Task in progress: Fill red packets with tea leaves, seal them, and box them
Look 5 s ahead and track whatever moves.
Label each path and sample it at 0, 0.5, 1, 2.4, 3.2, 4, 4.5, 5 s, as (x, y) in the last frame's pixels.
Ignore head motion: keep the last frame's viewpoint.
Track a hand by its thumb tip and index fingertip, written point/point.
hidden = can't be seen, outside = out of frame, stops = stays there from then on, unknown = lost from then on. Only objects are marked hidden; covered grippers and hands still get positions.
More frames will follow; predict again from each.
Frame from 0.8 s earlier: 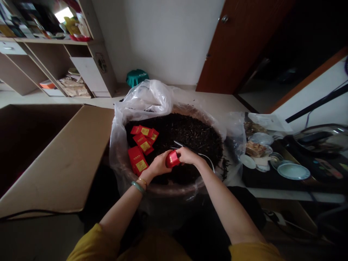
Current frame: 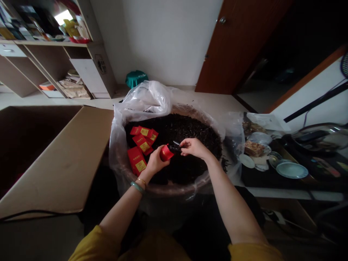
red tea packet with gold label: (166, 153) (161, 152) (165, 160) (162, 163) (163, 163) (163, 164) (162, 161) (167, 165)
black handheld heat sealer: (178, 144) hidden hidden (172, 150) (171, 150) (169, 150) (182, 146) (177, 143)
left hand: (168, 160)/(165, 146) (168, 156)/(157, 142) (165, 150)/(165, 152) (170, 156)/(168, 154) (172, 158)/(170, 156) (169, 154)/(167, 152) (163, 149)/(164, 153) (165, 151)/(164, 152)
right hand: (180, 151)/(180, 147) (168, 155)/(165, 147) (170, 150)/(170, 149) (177, 155)/(173, 150) (172, 155)/(170, 148) (171, 154)/(170, 148) (182, 147)/(183, 142) (168, 152)/(168, 153)

